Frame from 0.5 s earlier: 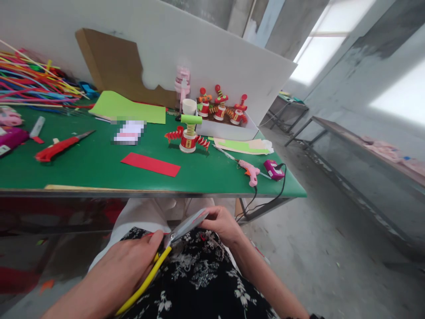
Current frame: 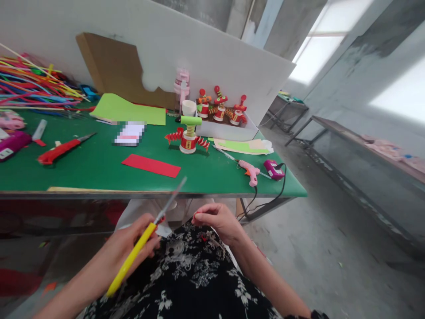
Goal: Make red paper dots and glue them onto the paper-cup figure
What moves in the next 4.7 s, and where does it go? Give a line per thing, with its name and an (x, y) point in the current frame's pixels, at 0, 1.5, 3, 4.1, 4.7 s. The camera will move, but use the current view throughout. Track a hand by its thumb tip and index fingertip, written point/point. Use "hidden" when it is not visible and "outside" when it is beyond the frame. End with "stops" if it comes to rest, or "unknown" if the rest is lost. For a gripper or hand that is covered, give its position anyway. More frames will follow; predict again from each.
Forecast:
scissors with yellow and red handles: (150, 230) (146, 209) (160, 208) (170, 232) (175, 234)
red paper dot: (195, 218) (177, 212) (179, 219) (196, 207) hidden
left hand: (163, 239)/(157, 237) (174, 209)/(164, 206) (180, 218)/(170, 214) (161, 240)/(166, 233) (163, 244)/(169, 237)
right hand: (193, 216)/(195, 217) (185, 209)/(184, 211) (177, 218)/(181, 222) (195, 207)/(198, 207) (193, 211)/(198, 212)

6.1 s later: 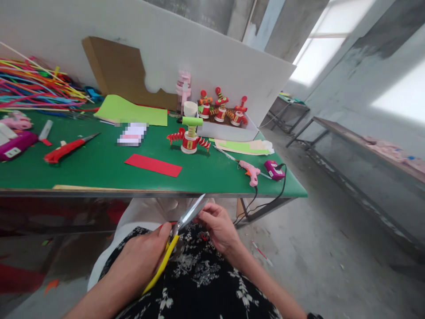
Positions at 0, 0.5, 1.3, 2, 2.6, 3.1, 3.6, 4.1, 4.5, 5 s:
scissors with yellow and red handles: (174, 235) (171, 238) (167, 244) (164, 249) (144, 226) (158, 220) (214, 172) (216, 152) stops
red paper dot: hidden hidden hidden hidden (199, 212) (206, 203) (226, 194) (204, 119) (194, 110) (209, 112)
left hand: (164, 244)/(169, 239) (160, 247)/(165, 242) (153, 253)/(162, 241) (144, 260)/(158, 246) (141, 235)/(140, 236) (153, 225)/(152, 225) (205, 179)/(206, 172) (184, 129)/(188, 130) (185, 109)/(185, 116) (191, 113)/(189, 119)
right hand: (194, 211)/(198, 213) (193, 215)/(197, 216) (191, 223)/(193, 222) (192, 229)/(193, 228) (197, 209)/(199, 212) (206, 202)/(206, 202) (226, 194)/(227, 196) (203, 119)/(206, 124) (194, 109)/(195, 114) (206, 113)/(207, 116)

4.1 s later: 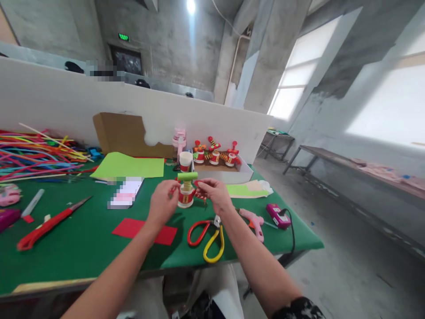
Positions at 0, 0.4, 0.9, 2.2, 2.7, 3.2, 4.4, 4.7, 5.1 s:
red paper strip: (143, 231) (143, 231) (143, 231) (143, 231) (125, 239) (110, 234) (107, 236) stops
red paper dot: (196, 183) (187, 173) (201, 171) (204, 178) (180, 223) stops
red paper dot: hidden hidden hidden hidden hidden (156, 248) (175, 235) stops
left hand: (178, 189)/(182, 187) (178, 169)/(178, 173) (184, 171)/(183, 175) (166, 196)/(163, 202) (137, 238)/(147, 234) (150, 249)/(156, 251) (159, 240)/(165, 238) (151, 248)/(162, 243) (155, 250)/(168, 241)
right hand: (196, 182)/(199, 183) (186, 171)/(188, 172) (199, 170)/(200, 171) (201, 179)/(202, 180) (183, 220)/(177, 221) (192, 242)/(189, 230) (206, 249)/(198, 251) (208, 240)/(203, 238) (183, 245)/(176, 234)

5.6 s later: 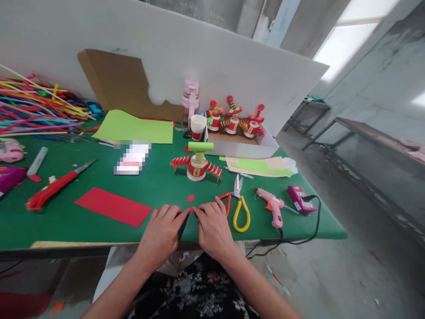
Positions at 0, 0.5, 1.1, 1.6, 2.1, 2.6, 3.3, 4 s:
scissors with yellow and red handles: (236, 202) (236, 202) (236, 202) (236, 202) (238, 204) (154, 260) (174, 246) (191, 229)
red paper dot: (191, 210) (184, 218) stops
red paper dot: (192, 210) (199, 212) (199, 212) (203, 213) (207, 213) (211, 214) (213, 241) (215, 225)
left hand: (175, 223)/(189, 210) (168, 224)/(183, 219) (164, 222)/(178, 220) (214, 206)/(221, 208) (233, 211)/(233, 198) (173, 266)/(173, 227) (196, 243)/(189, 228) (215, 229)/(200, 210)
right hand: (198, 220)/(190, 209) (204, 211)/(200, 211) (201, 211)/(200, 213) (245, 211)/(244, 206) (264, 217)/(259, 218) (207, 224)/(210, 209) (213, 242)/(207, 239) (220, 226)/(212, 230)

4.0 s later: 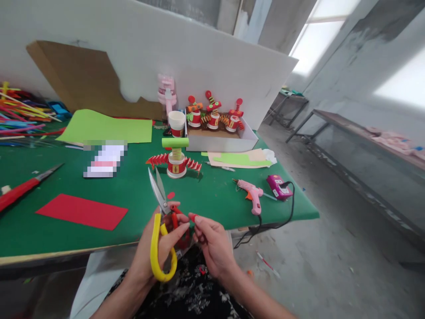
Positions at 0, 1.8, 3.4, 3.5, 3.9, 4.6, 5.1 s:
scissors with yellow and red handles: (165, 223) (180, 249) hidden (166, 246) (126, 231) (100, 225) (129, 246)
red paper dot: (164, 215) (164, 215) (164, 215) (164, 215) (164, 215) (163, 214) (178, 224)
red paper dot: (191, 216) (207, 222) hidden (200, 223) (201, 222) (203, 205) (203, 205)
left hand: (191, 220)/(178, 205) (161, 260)/(179, 243) unknown
right hand: (195, 216)/(189, 222) (200, 221)/(201, 224) (201, 222)/(201, 224) (202, 221)/(200, 223) (201, 221)/(199, 222) (156, 235)/(159, 216) (173, 224)/(174, 228)

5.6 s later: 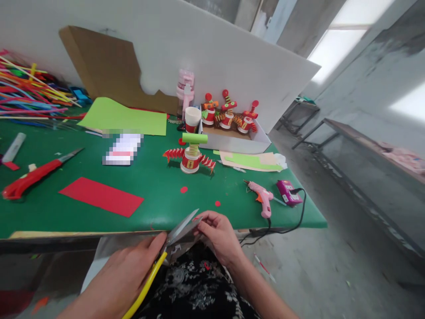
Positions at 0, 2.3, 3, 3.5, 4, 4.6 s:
scissors with yellow and red handles: (163, 253) (138, 234) (155, 248) (166, 252) stops
left hand: (146, 261)/(168, 239) (152, 234)/(152, 223) (147, 255)/(161, 236) (151, 258)/(168, 246) stops
right hand: (192, 221)/(194, 223) (198, 215)/(194, 218) (199, 215)/(201, 218) (195, 222)/(196, 226) stops

